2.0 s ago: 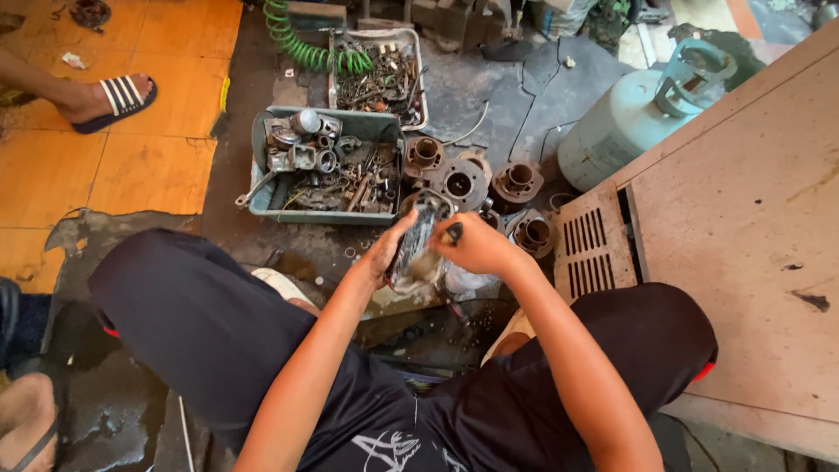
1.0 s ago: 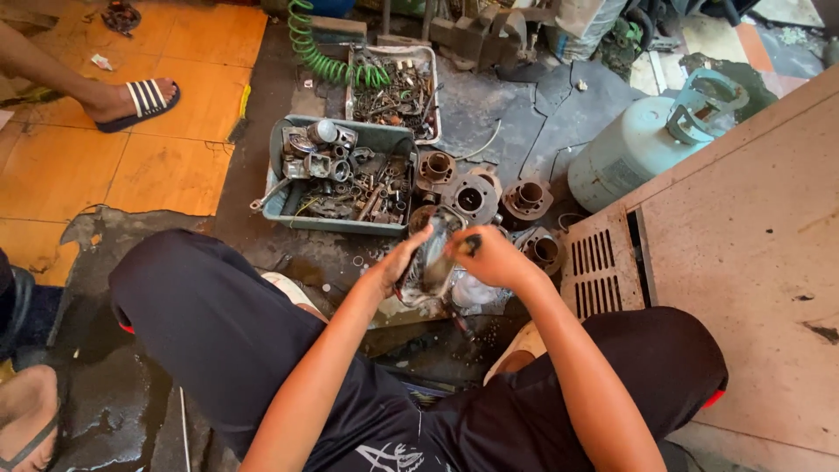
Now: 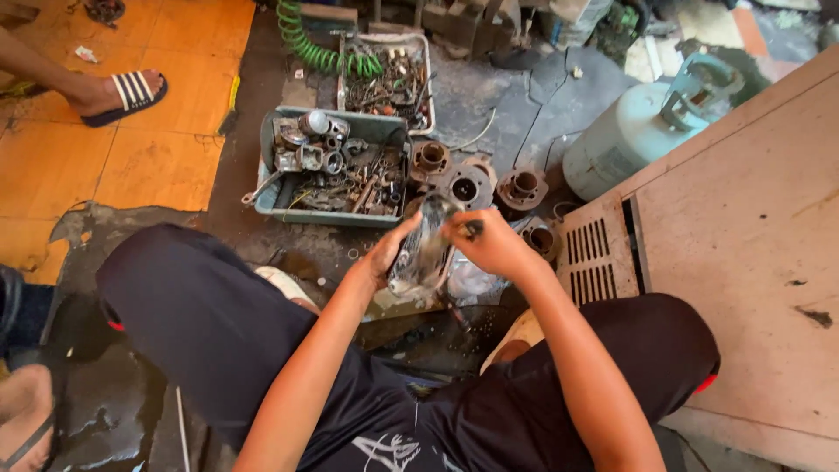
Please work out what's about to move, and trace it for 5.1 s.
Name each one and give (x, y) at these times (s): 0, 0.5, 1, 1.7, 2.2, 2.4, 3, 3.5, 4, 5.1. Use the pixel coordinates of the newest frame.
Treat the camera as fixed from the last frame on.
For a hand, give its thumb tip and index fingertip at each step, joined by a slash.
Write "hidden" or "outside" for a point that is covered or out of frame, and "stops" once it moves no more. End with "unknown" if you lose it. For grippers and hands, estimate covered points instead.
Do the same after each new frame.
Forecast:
soapy metal engine cover: (419, 249) (420, 242) (418, 246) (418, 239) (419, 242) (401, 217) (426, 239) (432, 250) (420, 236) (415, 234)
wooden paintbrush with black tip: (458, 231) (438, 248) (453, 220) (464, 214) (455, 225) (466, 207) hidden hidden (475, 181) (424, 233)
left hand: (414, 206)/(429, 228) (407, 208)/(420, 228) (410, 209)/(413, 224) (408, 205)/(417, 224) (414, 206)/(432, 226) (396, 181)/(423, 203) (407, 206)/(420, 221) (421, 208)/(448, 235) (402, 211)/(433, 226) (401, 211)/(417, 232)
right hand: (445, 238)/(435, 236) (428, 248)/(421, 251) (444, 227)/(440, 230) (452, 215)/(442, 215) (444, 224)/(439, 232) (463, 210)/(453, 206) (449, 206)/(446, 202) (442, 199)/(444, 203) (475, 170)/(474, 174) (425, 222)/(419, 236)

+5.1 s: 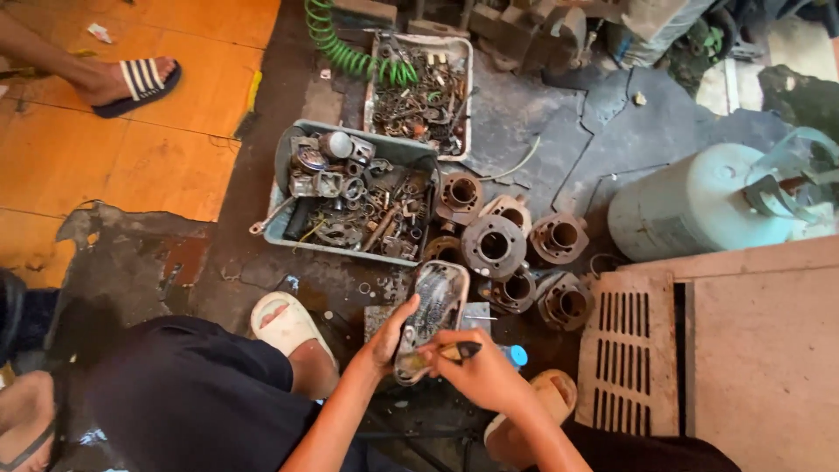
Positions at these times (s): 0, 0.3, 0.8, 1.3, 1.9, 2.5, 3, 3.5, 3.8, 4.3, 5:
soapy metal engine cover: (431, 319) (434, 320) (442, 333) (434, 324) (442, 323) (452, 331) (451, 335) (443, 320) (448, 329) (431, 320) (417, 331)
wooden paintbrush with black tip: (440, 354) (448, 353) (478, 343) (467, 355) (457, 385) (460, 369) (491, 338) (471, 360) (489, 341) (526, 320) (470, 356)
left hand: (418, 297)/(434, 309) (419, 300)/(433, 308) (431, 307)/(442, 308) (416, 299)/(428, 305) (414, 306)/(433, 315) (435, 310)/(456, 330) (438, 311)/(461, 333) (432, 293)/(458, 301) (437, 301)/(452, 311) (434, 285)/(421, 278) (427, 294)/(428, 298)
right hand: (443, 339)/(435, 358) (439, 350)/(449, 364) (457, 330)/(458, 335) (450, 360)/(442, 370) (453, 384)/(452, 389) (460, 381)/(451, 382) (475, 353)/(478, 368) (462, 372)/(456, 374) (480, 349)/(476, 349) (514, 311)/(501, 304) (459, 348)/(446, 342)

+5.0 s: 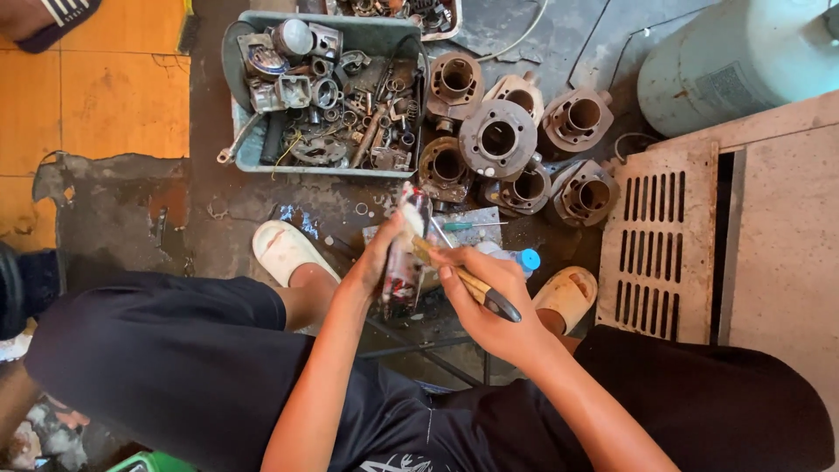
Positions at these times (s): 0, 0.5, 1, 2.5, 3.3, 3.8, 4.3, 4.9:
soapy metal engine cover: (406, 252) (402, 259) (415, 278) (424, 267) (399, 236) (388, 231) stops
wooden paintbrush with black tip: (461, 275) (441, 314) (445, 321) (510, 234) (471, 258) (471, 275) (466, 281) (517, 256)
left hand: (410, 209)/(417, 213) (390, 215)/(433, 234) (410, 221)/(429, 235) (397, 234)/(422, 226) (347, 208)/(389, 197) (326, 214)/(370, 203) (320, 216)/(359, 199) (340, 193)/(383, 174)
right hand: (447, 269)/(432, 263) (422, 317)/(420, 321) (438, 319)/(438, 328) (495, 223)/(479, 221) (459, 263)/(446, 264) (447, 281)/(447, 290) (452, 284)/(452, 292) (486, 251)/(470, 251)

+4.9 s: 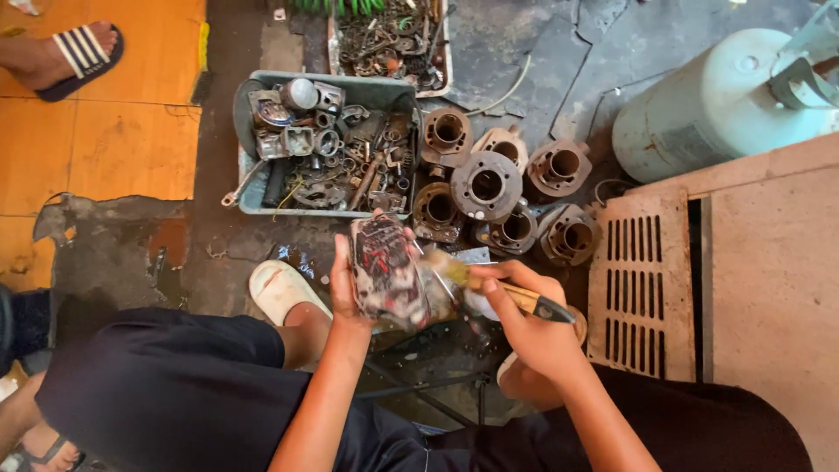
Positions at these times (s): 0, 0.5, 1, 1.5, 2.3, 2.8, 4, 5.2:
soapy metal engine cover: (388, 271) (415, 292) (423, 296) (415, 296) (421, 300) (419, 298) (408, 281) (392, 268)
wooden paintbrush with black tip: (509, 291) (485, 296) (489, 283) (485, 285) (482, 318) (493, 300) (482, 334) (432, 344)
left hand: (343, 231)/(383, 215) (385, 239)/(428, 231) (405, 249)/(414, 256) (386, 263)/(407, 270) (397, 258)/(416, 270) (400, 253)/(414, 270) (386, 243)/(402, 259) (357, 278)/(370, 283)
right hand: (481, 286)/(465, 286) (471, 295)/(453, 288) (473, 281)/(460, 274) (464, 291)/(452, 298) (463, 323)/(455, 316) (463, 301)/(451, 299) (455, 339)/(466, 343) (450, 356)/(418, 342)

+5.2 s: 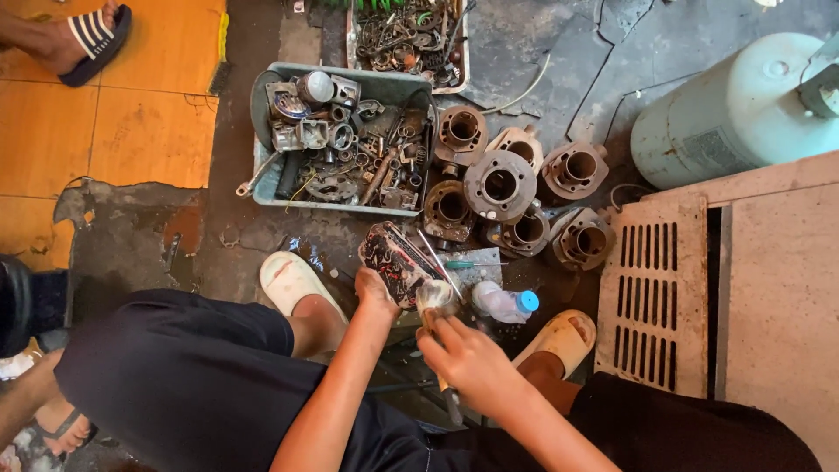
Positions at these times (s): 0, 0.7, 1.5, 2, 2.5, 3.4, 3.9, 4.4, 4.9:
soapy metal engine cover: (401, 266) (408, 272) (422, 291) (436, 293) (439, 310) (446, 291) (439, 295) stops
wooden paintbrush with black tip: (440, 344) (440, 342) (471, 343) (451, 353) (475, 329) (455, 348) (478, 319) (468, 329) (490, 314)
left hand: (366, 275)/(379, 280) (379, 268)/(391, 261) (389, 254)/(416, 267) (411, 250)/(420, 275) (423, 253)/(421, 278) (429, 249)/(410, 280) (429, 250)/(423, 283) (422, 246)/(407, 280) (418, 246)/(424, 276)
right hand: (458, 356)/(426, 340) (447, 344)/(433, 338) (472, 335)/(464, 352) (446, 342)/(449, 347) (475, 334)/(466, 339) (441, 342)/(446, 347) (454, 315)/(453, 314) (461, 321)/(468, 336) (476, 312)/(478, 321)

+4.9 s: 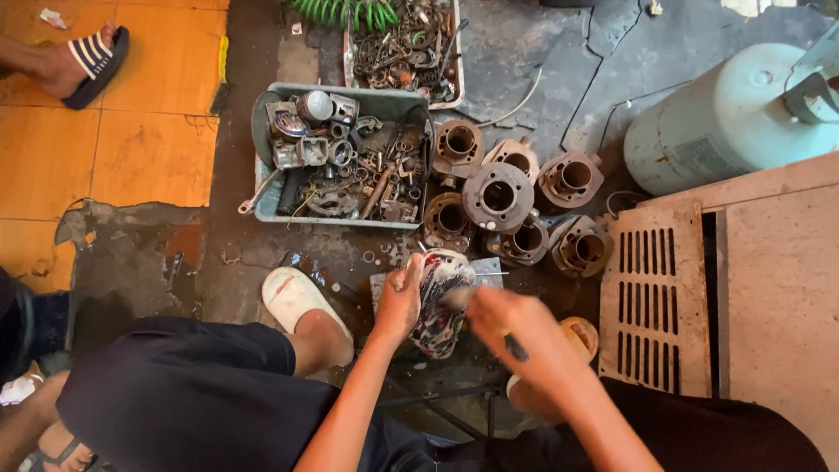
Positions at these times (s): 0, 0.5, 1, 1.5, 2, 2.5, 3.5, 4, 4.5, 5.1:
soapy metal engine cover: (439, 303) (436, 303) (436, 300) (441, 303) (441, 300) (442, 309) (440, 303) (433, 297) (426, 291) (413, 284)
wooden paintbrush with black tip: (490, 324) (479, 339) (469, 353) (484, 341) (464, 363) (486, 337) (487, 328) (474, 316) (498, 281) (469, 324)
left hand: (417, 257)/(424, 287) (416, 255)/(412, 295) (408, 254)/(424, 270) (411, 256)/(403, 293) (411, 258)/(425, 286) (420, 260)/(412, 295) (416, 258)/(430, 273) (411, 252)/(419, 286) (397, 258)/(394, 303) (371, 255)/(399, 267)
right hand: (477, 321)/(479, 331) (481, 344)/(472, 354) (464, 350)/(462, 363) (479, 342)/(492, 355) (464, 368)/(467, 366) (506, 348)/(471, 319) (480, 337)/(474, 331) (452, 313)/(449, 301) (469, 268)/(468, 267) (450, 327)/(451, 322)

